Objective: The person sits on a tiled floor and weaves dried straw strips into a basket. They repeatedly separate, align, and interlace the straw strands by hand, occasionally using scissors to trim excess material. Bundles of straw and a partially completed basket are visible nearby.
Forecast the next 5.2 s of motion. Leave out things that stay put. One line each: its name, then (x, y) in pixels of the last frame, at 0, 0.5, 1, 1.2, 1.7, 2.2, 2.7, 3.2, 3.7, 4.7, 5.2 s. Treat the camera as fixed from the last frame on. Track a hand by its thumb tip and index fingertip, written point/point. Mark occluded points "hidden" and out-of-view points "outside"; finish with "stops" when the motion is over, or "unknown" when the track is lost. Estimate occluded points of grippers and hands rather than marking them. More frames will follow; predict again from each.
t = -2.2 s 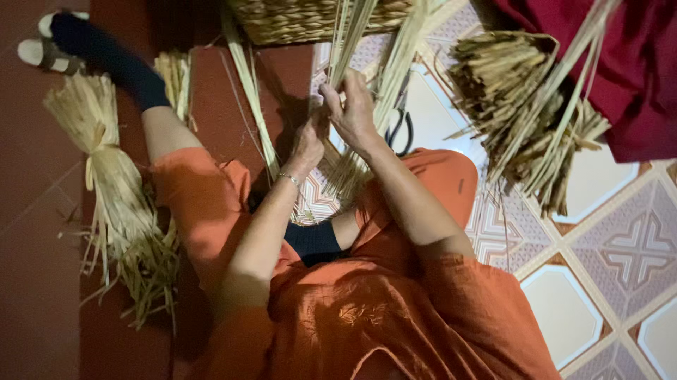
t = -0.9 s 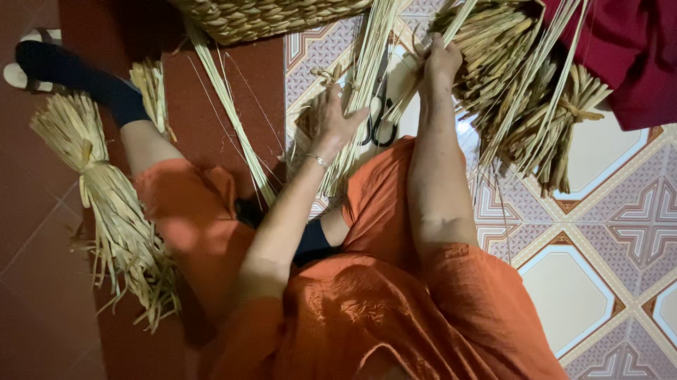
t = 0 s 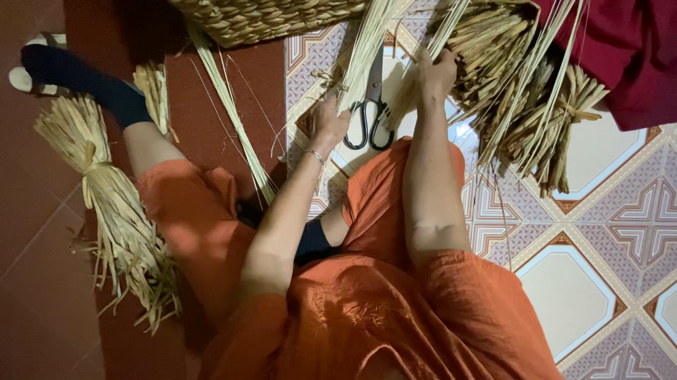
slim bunch of straw strips: (437, 44) (414, 42) stops
thick bunch of straw strips: (363, 53) (360, 47) (352, 57) (260, 86) (168, 150) (199, 154) (205, 158) (222, 132) (243, 126) (220, 136) (143, 144)
small bunch of thin straw strips: hidden hidden hidden hidden hidden hidden hidden hidden (274, 89) (292, 95) (310, 81)
left hand: (344, 112)/(339, 107) (342, 116)/(330, 100) (327, 133)/(316, 101) (296, 147)/(281, 127) (208, 153)/(208, 147) (220, 157)/(224, 148) (233, 159)/(234, 152) (266, 159)/(246, 145) (265, 153)/(270, 141) (247, 154)/(248, 141) (195, 156)/(197, 157)
right hand: (425, 50)/(437, 52) (363, 52)/(383, 50) (331, 94)/(351, 71) (268, 133)/(272, 93) (330, 96)/(339, 85) (352, 80)/(360, 81) (325, 94)/(327, 93) (250, 143)/(244, 113) (270, 121)/(264, 113) (278, 115)/(274, 112) (305, 98)/(292, 96)

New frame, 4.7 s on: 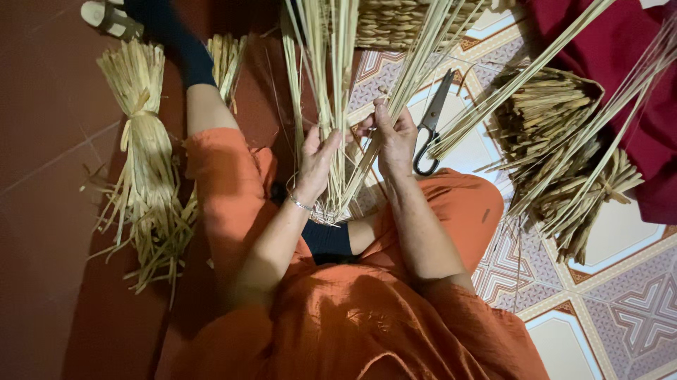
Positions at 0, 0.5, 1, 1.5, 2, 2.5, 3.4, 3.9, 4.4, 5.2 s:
thick bunch of straw strips: (330, 106) (256, 89) (299, 102) (290, 96) stops
small bunch of thin straw strips: (400, 95) (423, 88) (421, 92) (407, 95) (401, 96) (406, 96) (405, 99) (409, 99) (405, 101) (403, 101)
few long straw strips: hidden hidden hidden hidden hidden (369, 32) (354, 44) (345, 55) (357, 52) (350, 52)
left hand: (338, 131)/(340, 121) (287, 117)/(286, 119) (315, 135)/(299, 115) (352, 113)/(350, 105) (389, 65)/(387, 65) (376, 62)/(377, 61) (384, 53)/(380, 43) (359, 48)/(364, 48) (386, 56)/(383, 43) (362, 52)/(369, 48)
right hand: (380, 107)/(376, 105) (415, 100)/(400, 96) (407, 101)/(405, 105) (393, 105)/(394, 104) (387, 107)/(386, 103) (398, 104)/(391, 103) (385, 108)/(387, 108) (392, 106)/(391, 104) (383, 112)/(388, 107) (382, 114)/(388, 105)

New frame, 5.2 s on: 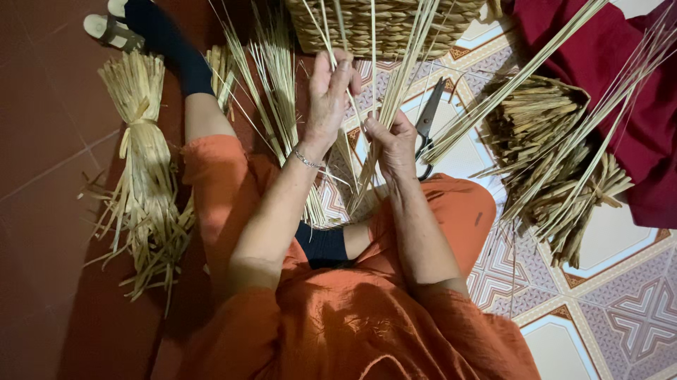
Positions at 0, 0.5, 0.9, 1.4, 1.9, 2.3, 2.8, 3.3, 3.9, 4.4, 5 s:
small bunch of thin straw strips: (388, 109) (390, 103) (396, 101) (382, 97) (383, 98) (393, 98) (391, 99) (395, 99) (384, 91) (384, 94) (389, 95)
few long straw strips: (334, 63) (336, 62) (320, 62) (331, 58) (329, 51) (321, 51) (334, 69) (257, 54) (312, 47) (327, 35) (290, 27)
left hand: (345, 63)/(352, 59) (351, 62)/(356, 60) (330, 56)/(342, 57) (359, 53)/(358, 44) (355, 47)/(353, 43) (333, 44)/(336, 44) (349, 70)/(360, 75) (266, 43)/(289, 45) (347, 36)/(350, 24) (361, 26)/(362, 24) (309, 13)/(322, 1)
right hand: (369, 121)/(374, 113) (378, 111)/(384, 100) (380, 109)/(391, 102) (378, 113)/(370, 109) (371, 117)/(372, 111) (383, 108)/(373, 104) (377, 113)/(372, 104) (384, 111)/(387, 102) (376, 112)/(371, 116) (378, 109)/(374, 111) (382, 107)/(378, 106)

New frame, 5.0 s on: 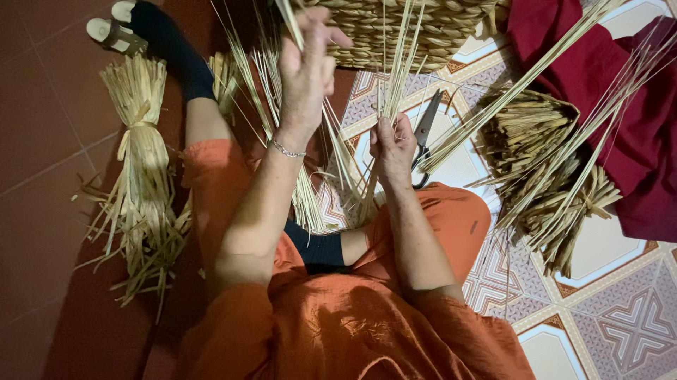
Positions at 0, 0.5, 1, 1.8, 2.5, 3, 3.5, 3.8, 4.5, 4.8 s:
small bunch of thin straw strips: (390, 108) (404, 107) (407, 103) (394, 104) (375, 107) (386, 106) (389, 107) (401, 105) (380, 112) (382, 109)
few long straw strips: (298, 40) (220, 48) (152, 64) (258, 40) (324, 29) (228, 14) (279, 46) (184, 38) (345, 36) (317, 31)
left hand: (317, 29)/(330, 17) (226, 20)/(244, 8) (122, 37)/(133, 11) (281, 24)/(297, 36) (363, 15)/(363, 9) outside/(255, 10) (298, 26)/(321, 38) (178, 5)/(212, 17) (376, 31)/(378, 22) (355, 16)/(357, 13)
right hand: (383, 119)/(379, 118) (395, 114)/(391, 115) (398, 113)/(395, 115) (388, 120)/(376, 117) (379, 127)/(360, 124) (380, 123)/(376, 117) (383, 120)/(376, 112) (390, 116)/(387, 112) (369, 126)/(369, 118) (377, 121)/(374, 120)

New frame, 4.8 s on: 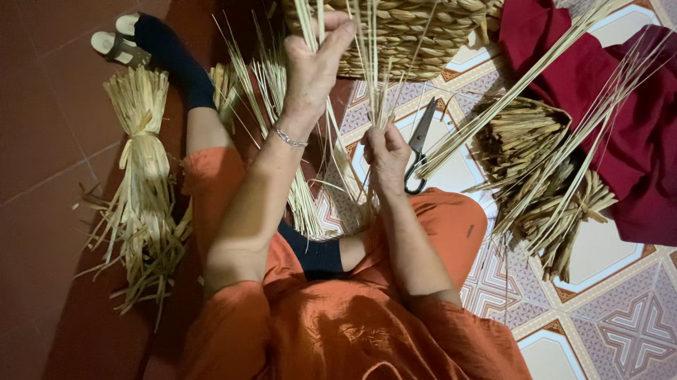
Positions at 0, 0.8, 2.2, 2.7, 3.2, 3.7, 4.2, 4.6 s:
small bunch of thin straw strips: (378, 116) (383, 115) (403, 118) (381, 127) (398, 124) (406, 123) (388, 125) (372, 131)
few long straw strips: (313, 42) (309, 54) (293, 56) (326, 14) (242, 47) (182, 45) (276, 74) (291, 72)
left hand: (349, 28)/(352, 25) (341, 41)/(354, 39) (331, 54)/(324, 37) outside outside outside/(128, 0) (303, 50)/(306, 36) (309, 48)/(323, 46)
right hand: (373, 128)/(370, 127) (378, 127)/(374, 132) (382, 127)/(383, 122) (365, 135)/(366, 130) (369, 135)/(375, 123) (391, 124)/(394, 128) (390, 121)/(390, 129) (384, 123)/(384, 129)

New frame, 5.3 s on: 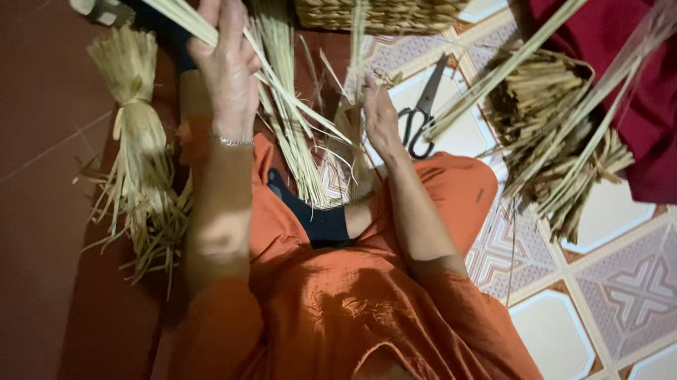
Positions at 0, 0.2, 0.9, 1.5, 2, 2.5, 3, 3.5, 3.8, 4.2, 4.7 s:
small bunch of thin straw strips: (358, 90) (357, 110) stops
few long straw strips: (217, 40) (233, 48) (321, 49) (292, 53) (287, 60) (250, 51) (243, 55) (219, 53) (247, 58) (278, 57) (325, 57)
left hand: (234, 8)/outside (254, 26)/(263, 12) (342, 48)/(351, 39) (320, 50)/(332, 50) (311, 47)/(324, 43) (255, 23)/(276, 23) (236, 24)/(249, 19) (208, 20)/(219, 23) (246, 27)/(254, 20) (290, 35)/(297, 26) (339, 44)/(355, 55)
right hand: (373, 90)/(367, 88) (396, 90)/(398, 91) (319, 110)/(336, 64) (432, 86)/(427, 80) (413, 128)/(423, 124) (401, 114)/(407, 115) (348, 143)/(349, 124) (373, 135)/(384, 119) (388, 127)/(395, 108) (446, 119)/(432, 118) (486, 110)/(486, 90)

